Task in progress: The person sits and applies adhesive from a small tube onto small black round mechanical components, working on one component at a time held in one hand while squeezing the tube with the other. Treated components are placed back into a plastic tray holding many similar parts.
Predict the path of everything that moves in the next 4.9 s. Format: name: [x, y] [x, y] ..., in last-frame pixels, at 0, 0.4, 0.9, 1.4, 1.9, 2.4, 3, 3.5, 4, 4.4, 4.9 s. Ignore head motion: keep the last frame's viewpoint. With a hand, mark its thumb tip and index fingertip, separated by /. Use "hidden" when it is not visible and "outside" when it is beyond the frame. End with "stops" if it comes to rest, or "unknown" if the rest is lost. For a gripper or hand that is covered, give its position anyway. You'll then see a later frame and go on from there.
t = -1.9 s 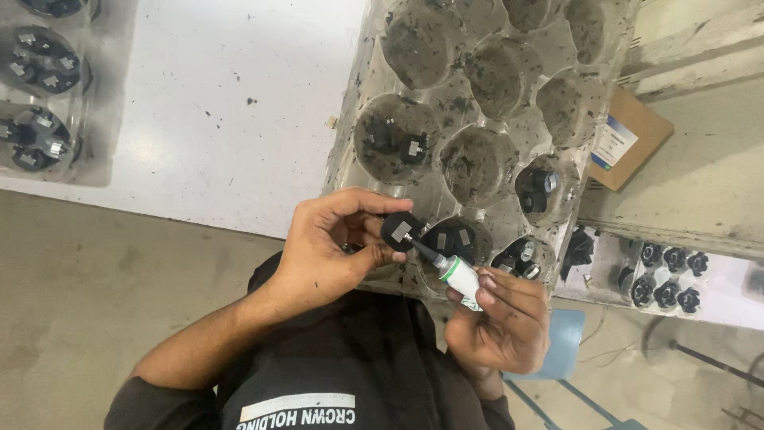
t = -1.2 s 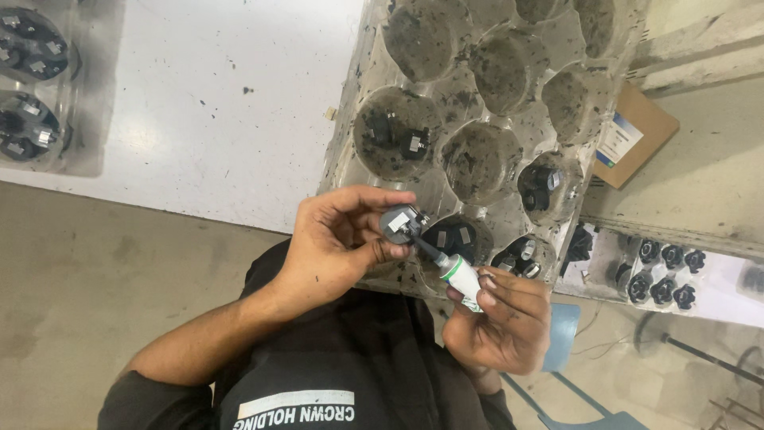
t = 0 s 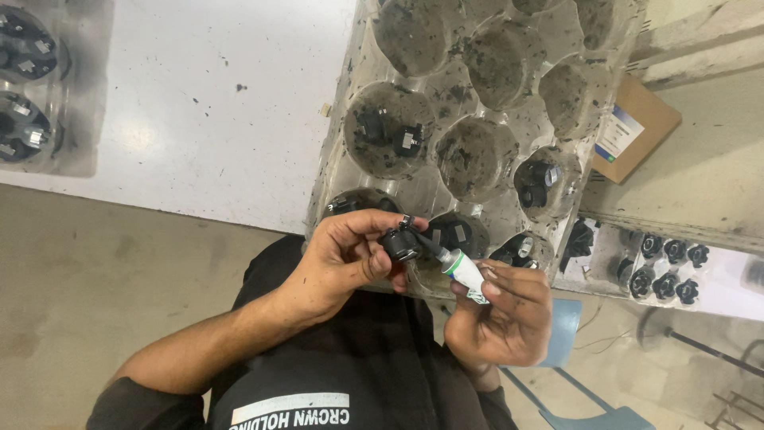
white and green adhesive tube: [466, 274] [525, 280] [540, 281] [529, 276] [526, 275] [523, 280] [484, 308] [452, 294] [456, 291] [456, 292] [462, 301]
black round component: [401, 244] [386, 113] [394, 116] [394, 92] [385, 112] stops
black round component: [370, 125] [370, 125] [370, 125] [370, 125] [370, 125] [376, 145] [390, 247] [391, 241] [394, 235] [391, 235] [405, 268]
left hand: [386, 256]/[408, 223] [388, 137]/[392, 95] [390, 137]/[406, 103] [388, 95]/[408, 78] [374, 86]/[374, 90] [384, 165]/[382, 111] [397, 267]/[399, 211] [375, 257]/[395, 215] [368, 252]/[397, 210] [394, 259]/[400, 208] [394, 290]/[411, 240]
right hand: [462, 273]/[491, 285] [521, 285]/[560, 299] [536, 288]/[574, 296] [524, 282]/[566, 290] [522, 284]/[560, 291] [524, 291]/[556, 293] [479, 306]/[522, 322] [442, 294]/[482, 316] [448, 284]/[484, 308] [449, 287]/[483, 308] [458, 301]/[497, 322]

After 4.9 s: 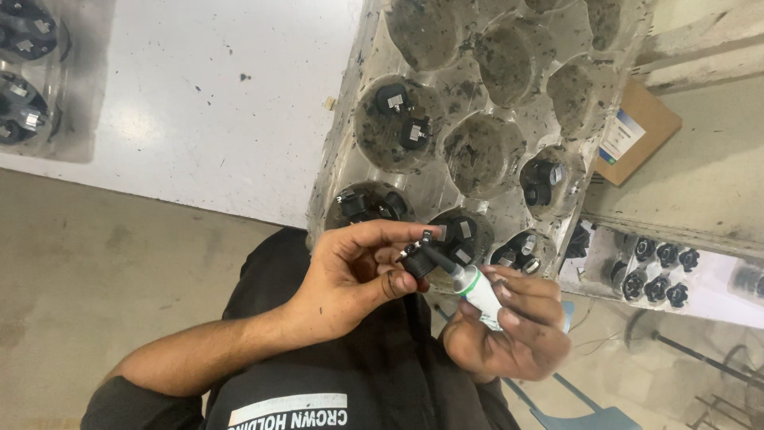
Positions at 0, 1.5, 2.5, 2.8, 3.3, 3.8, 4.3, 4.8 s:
white and green adhesive tube: [477, 291] [600, 313] [634, 314] [607, 320] [576, 312] [507, 332] [472, 326] [459, 322]
black round component: [418, 259] [391, 121] [386, 149] stops
black round component: [392, 205] [392, 205] [408, 221] [406, 229] [401, 246] [411, 285] [402, 270] [401, 265]
left hand: [412, 279]/[428, 230] [400, 158]/[389, 127] [432, 249]/[429, 228] [429, 249]/[439, 227] [441, 278]/[434, 257] [427, 317]/[400, 292] [399, 296]/[413, 257] [389, 291]/[408, 250]
right hand: [474, 292]/[513, 312] [603, 322]/[640, 329] [635, 321]/[666, 324] [610, 324]/[640, 329] [588, 328]/[602, 314] [498, 340]/[542, 340] [461, 326]/[502, 342] [454, 313]/[483, 338]

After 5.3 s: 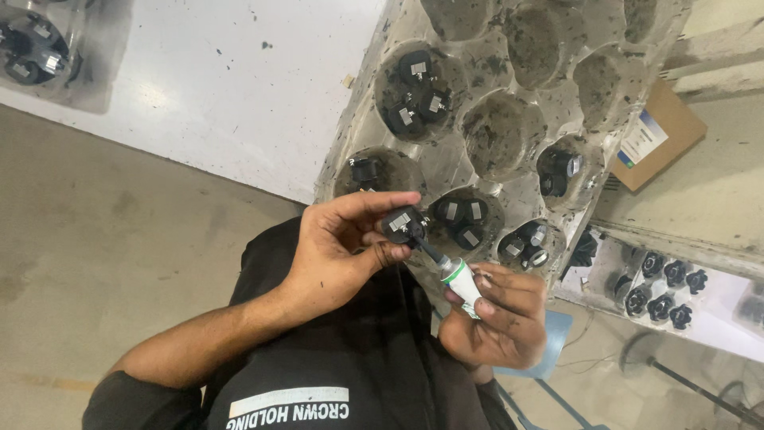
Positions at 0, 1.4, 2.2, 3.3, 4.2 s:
white and green adhesive tube: [461, 283] [524, 286] [550, 276] [486, 264] [444, 272]
black round component: [402, 225] [385, 225] [403, 204] stops
black round component: hidden hidden [383, 203] [373, 205] [389, 219]
left hand: [406, 248]/[418, 200] [388, 236]/[395, 186] [391, 221]/[374, 200] [406, 225]/[384, 181] [374, 237]/[399, 190]
right hand: [458, 291]/[486, 301] [517, 287]/[558, 302] [546, 282]/[588, 294] [476, 280]/[516, 272] [444, 269]/[467, 288]

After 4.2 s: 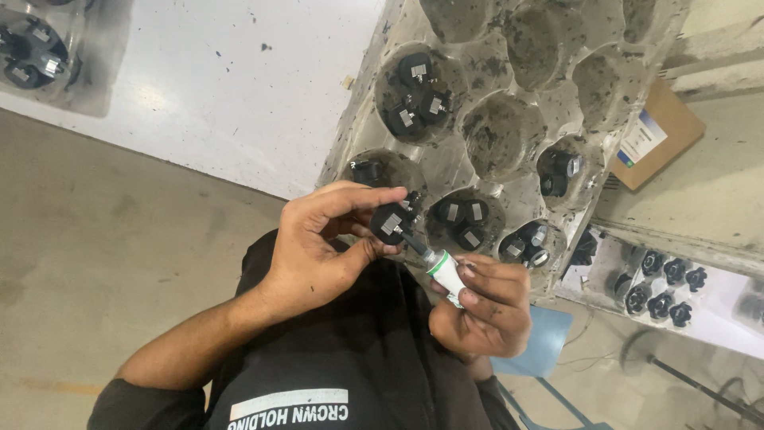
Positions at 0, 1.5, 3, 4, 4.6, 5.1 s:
white and green adhesive tube: [446, 275] [468, 278] [620, 323] [602, 291] [521, 313] [482, 323]
black round component: [392, 223] [409, 244] [370, 218] stops
black round component: [365, 172] [365, 172] [365, 172] [388, 210] [433, 247] [416, 245]
left hand: [377, 241]/[402, 194] [400, 263]/[421, 221] [424, 228]/[381, 198] [458, 282]/[450, 228] [450, 295]/[462, 256] [406, 291]/[433, 247]
right hand: [446, 271]/[470, 291] [463, 275]/[498, 298] [625, 337]/[662, 339] [608, 306]/[633, 290] [513, 306]/[561, 329] [470, 311]/[512, 340]

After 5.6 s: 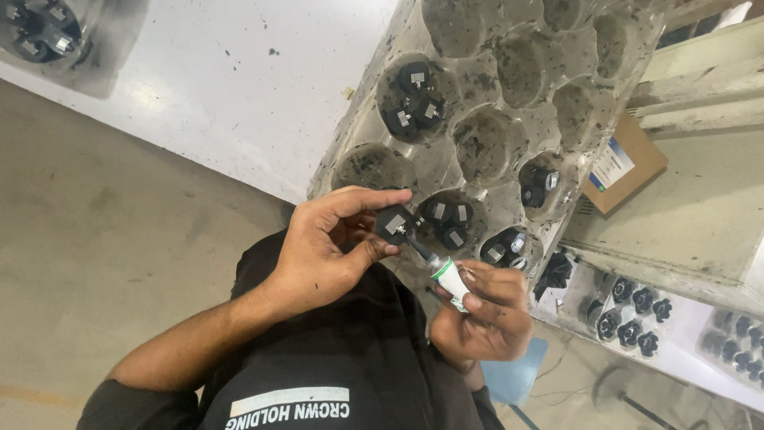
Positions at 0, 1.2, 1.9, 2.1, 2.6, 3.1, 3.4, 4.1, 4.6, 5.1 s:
white and green adhesive tube: [450, 279] [476, 268] [524, 266] [524, 266] [571, 294] [625, 327] [639, 342] [621, 386] [620, 394] [616, 388]
black round component: [394, 223] [419, 237] [370, 166] [370, 165] stops
black round component: [454, 236] [454, 236] [454, 236] [454, 236] [459, 237] [465, 237] [470, 267] [532, 323] [538, 333] [536, 326]
left hand: [384, 243]/[406, 198] [414, 243]/[437, 217] [367, 164]/[388, 142] [367, 153]/[383, 144] [462, 252]/[463, 229] [509, 249]/[499, 229] [528, 299]/[518, 260] [579, 359]/[596, 341] [575, 371]/[596, 349] [573, 361]/[593, 334]
right hand: [449, 273]/[475, 295] [475, 259]/[500, 281] [520, 265]/[560, 284] [521, 261]/[556, 283] [570, 291]/[601, 316] [624, 327]/[655, 345] [642, 348]/[663, 353] [612, 379]/[647, 400] [610, 386]/[647, 411] [608, 383]/[643, 404]

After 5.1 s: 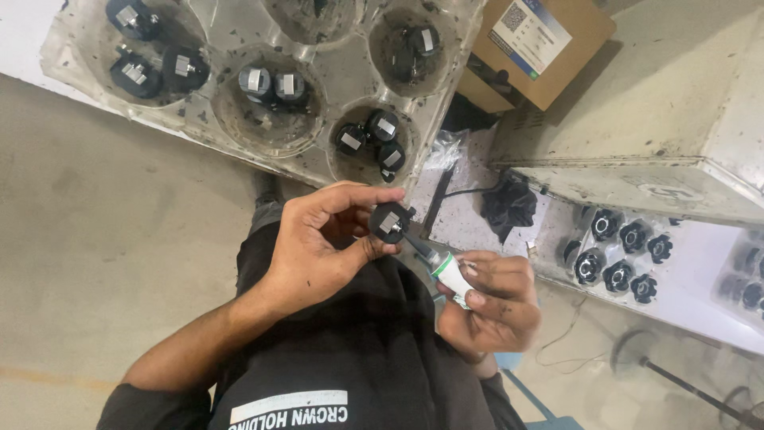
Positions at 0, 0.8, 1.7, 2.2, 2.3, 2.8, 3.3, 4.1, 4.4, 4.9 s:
white and green adhesive tube: [452, 277] [439, 249] [302, 142] [347, 137] [335, 134] [292, 122] [291, 82] [140, 25] [135, 24] [121, 10]
black round component: [389, 222] [367, 210] [269, 128] [237, 73] [241, 84] [248, 93] [248, 93] hidden hidden hidden
black round component: [254, 81] [254, 81] [254, 81] [256, 79] [256, 79] [258, 77] [211, 28] [220, 57] stops
left hand: [385, 242]/[400, 194] [339, 222]/[366, 178] [197, 96]/[256, 80] [179, 35]/[212, 16] [189, 45]/[210, 28] [187, 40]/outside outside outside outside outside
right hand: [451, 275]/[479, 292] [431, 248]/[476, 268] [298, 142]/[328, 150] [332, 125]/[391, 169] [320, 124]/[377, 167] [280, 116]/[328, 153] [270, 81]/[335, 97] [133, 25]/[155, 35] [157, 23]/[141, 23] [133, 15]/[123, 12]

